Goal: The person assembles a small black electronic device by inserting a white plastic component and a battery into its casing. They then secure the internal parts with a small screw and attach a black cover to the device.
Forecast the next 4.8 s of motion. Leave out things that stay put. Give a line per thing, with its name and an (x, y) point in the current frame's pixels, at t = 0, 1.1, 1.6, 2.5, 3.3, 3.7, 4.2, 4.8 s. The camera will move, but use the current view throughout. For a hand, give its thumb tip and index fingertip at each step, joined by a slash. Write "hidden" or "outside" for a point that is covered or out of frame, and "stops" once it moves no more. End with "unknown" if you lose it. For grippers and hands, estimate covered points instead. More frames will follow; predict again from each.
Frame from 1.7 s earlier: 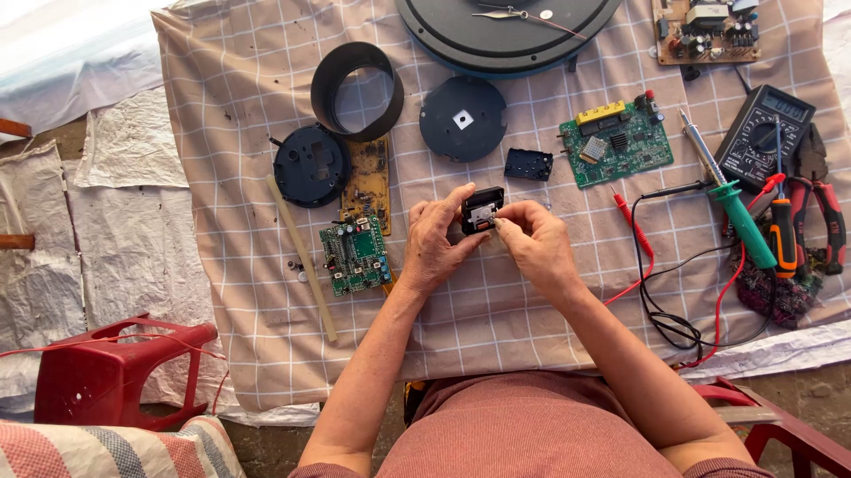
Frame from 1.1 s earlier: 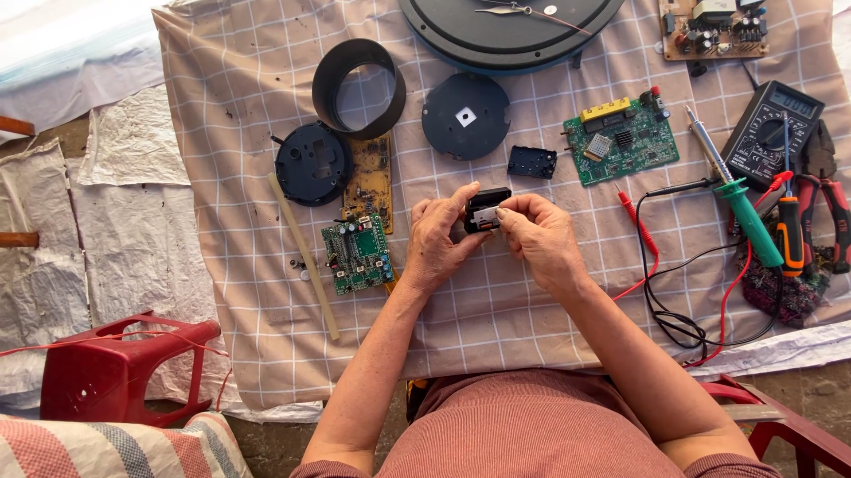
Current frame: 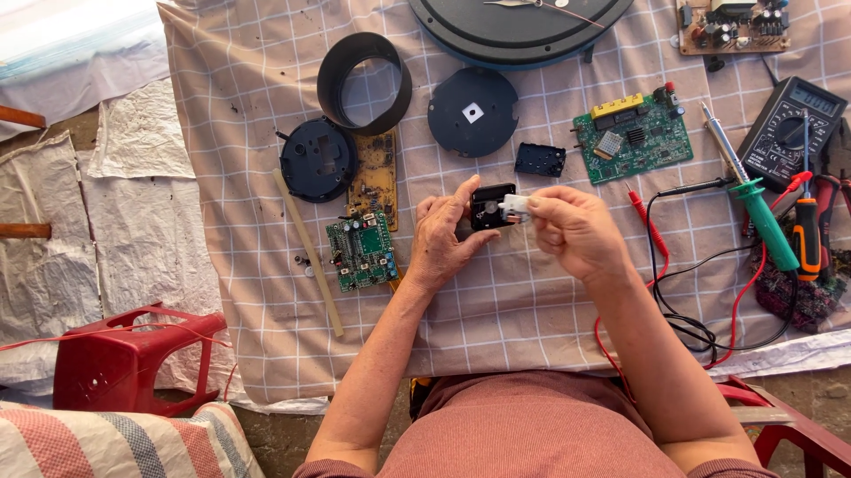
white plastic component with copper coil: (516, 207) (540, 205) (540, 205) (540, 205) (540, 205) (540, 205) (540, 205) hidden
left hand: (497, 234)/(471, 178) (505, 237)/(477, 180) (518, 233)/(486, 176) (493, 222)/(459, 172) (491, 231)/(465, 177) (509, 239)/(488, 175) (498, 233)/(482, 172) (460, 192)/(500, 178)
right hand: (530, 203)/(531, 200) (551, 238)/(554, 235) (568, 250)/(571, 246) (541, 238)/(544, 231) (570, 257)/(571, 254) (556, 174)/(559, 169) (505, 237)/(511, 175) (494, 234)/(504, 183)

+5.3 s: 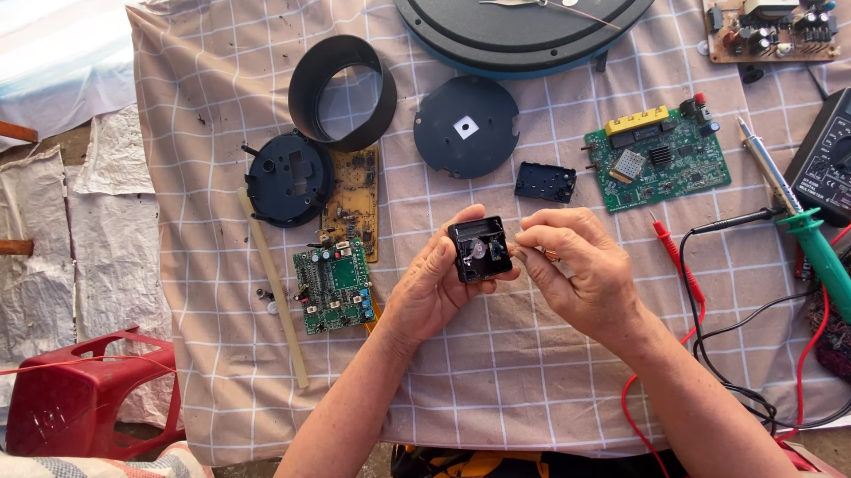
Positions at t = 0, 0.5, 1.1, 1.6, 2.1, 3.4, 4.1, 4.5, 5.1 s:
white plastic component with copper coil: hidden hidden hidden hidden hidden (569, 226) (572, 223) (532, 241) (526, 237)
left hand: (445, 240)/(477, 204) (459, 254)/(480, 214) (460, 255)/(482, 214) (460, 254)/(486, 215) (459, 251)/(487, 216) (442, 244)/(476, 210) stops
right hand: (519, 250)/(519, 240) (514, 253)/(511, 246) (513, 251)/(510, 245) (516, 253)/(511, 248) (518, 254)/(510, 251) (575, 225)/(573, 209) (583, 212)/(579, 208) (557, 226)/(549, 218) (567, 271)/(570, 261)

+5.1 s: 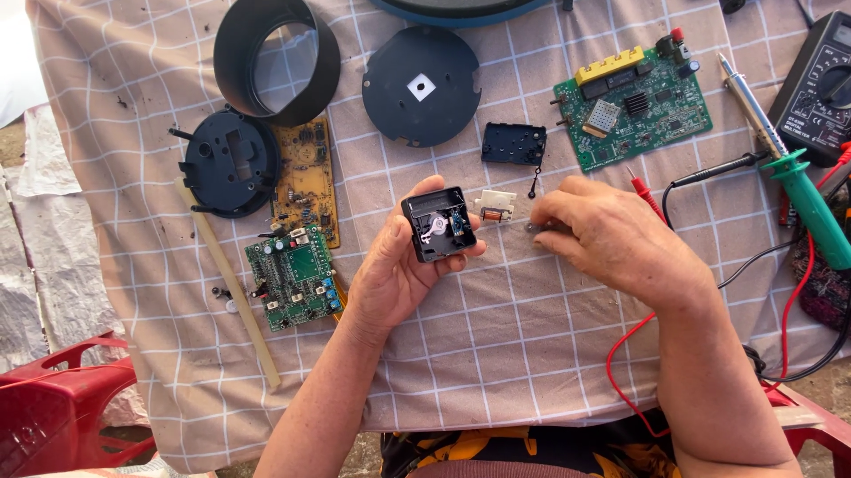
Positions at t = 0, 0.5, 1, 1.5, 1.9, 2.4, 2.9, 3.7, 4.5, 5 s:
square black clock movement casing: (439, 224) (438, 222) (445, 226) (435, 220) (436, 221) (438, 222) (440, 222) (439, 221) (473, 246) (454, 236)
white plastic component with copper coil: (495, 206) (495, 206) (495, 206) (495, 206) (496, 204) (499, 198) (516, 186) (499, 194) stops
short ornate clock hand: (536, 228) (519, 236) stops
left hand: (400, 222)/(438, 180) (398, 219)/(437, 179) (406, 217)/(454, 192) (391, 212)/(442, 181) (391, 211)/(443, 180) (392, 212)/(444, 181) (395, 213)/(445, 182) (396, 212)/(449, 182) (500, 297)/(454, 203) (442, 254)/(445, 188)
right hand: (540, 240)/(543, 228) (524, 241)/(540, 237) (513, 223)/(513, 212) (525, 226)/(517, 220) (523, 199)/(515, 189) (499, 218)/(497, 179) (539, 174)/(513, 185) (512, 191)/(507, 190) (495, 208)/(500, 188) (501, 207)/(504, 187)

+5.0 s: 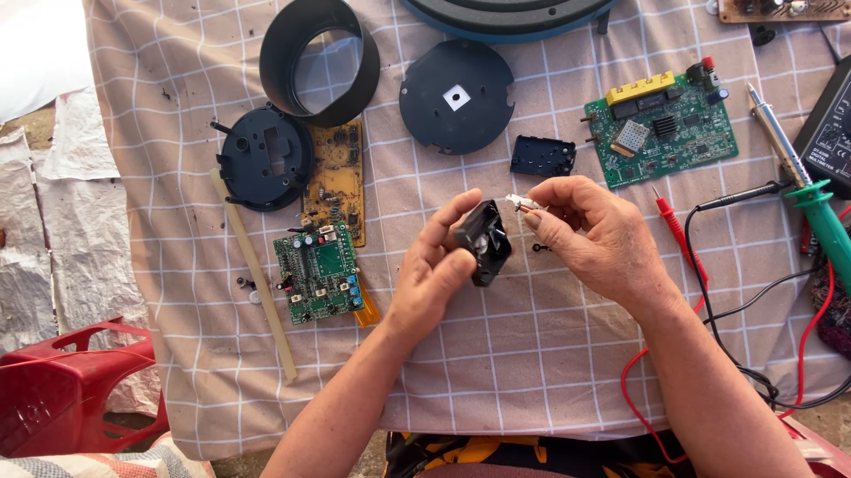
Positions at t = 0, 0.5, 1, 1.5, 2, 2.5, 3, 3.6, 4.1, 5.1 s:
white plastic component with copper coil: (524, 204) (523, 204) (527, 199) (499, 226) (489, 232) (487, 235) (486, 236) (484, 240) (482, 242) (561, 191)
left hand: (470, 258)/(474, 195) (438, 231)/(482, 193) (449, 235)/(477, 188) (445, 232)/(483, 195) (445, 229)/(485, 199) (447, 229)/(488, 203) (446, 230)/(489, 203) (445, 233)/(488, 207) (444, 233)/(487, 204) (437, 235)/(486, 203)
right hand: (527, 217)/(531, 198) (528, 217)/(532, 197) (541, 213)/(541, 198) (517, 243)/(521, 227) (503, 250)/(508, 229) (500, 255)/(507, 233) (496, 256)/(505, 234) (496, 261)/(502, 239) (494, 262)/(497, 241) (566, 206)/(574, 195)

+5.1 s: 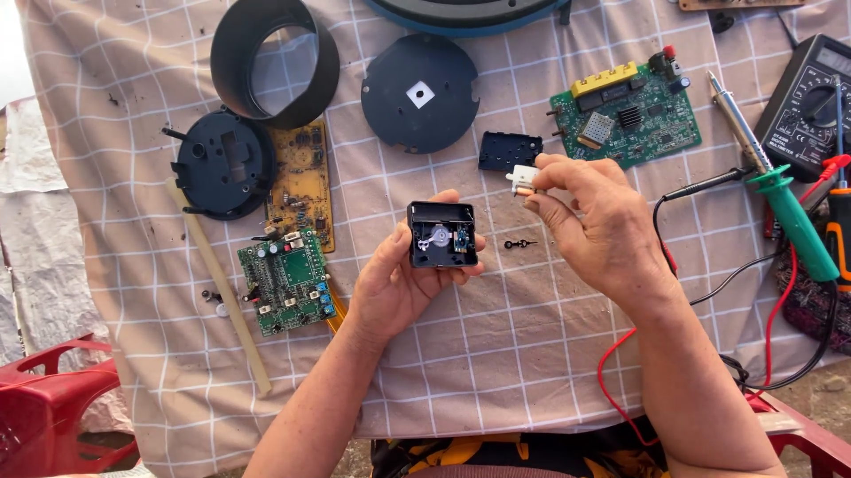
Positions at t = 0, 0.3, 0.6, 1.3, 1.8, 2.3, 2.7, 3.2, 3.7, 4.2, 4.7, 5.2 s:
square black clock movement casing: (441, 235) (439, 233) (437, 233) (436, 233) (436, 232) (446, 238) (453, 247) (457, 249) (451, 243) stops
white plastic component with copper coil: (524, 181) (503, 198) (493, 218) (495, 218) (493, 210) (492, 241) (476, 267) (467, 258) (460, 251) (463, 250) (462, 246) (460, 242)
left hand: (401, 231)/(451, 196) (397, 229)/(449, 194) (392, 228)/(446, 192) (392, 229)/(446, 191) (395, 231)/(445, 191) (415, 233)/(457, 201) (428, 242)/(470, 209) (433, 245)/(475, 214) (423, 236)/(469, 211) (425, 236)/(469, 211) (423, 236)/(469, 209) (421, 230)/(465, 208)
right hand: (530, 196)/(537, 184) (511, 210)/(513, 206) (575, 162)/(576, 161) (498, 218)/(492, 197) (500, 211)/(492, 197) (513, 242)/(503, 218) (499, 265)/(489, 248) (491, 254)/(480, 240) (469, 290)/(472, 238) (474, 285)/(476, 234) (480, 273)/(476, 230) (476, 270)/(477, 229)

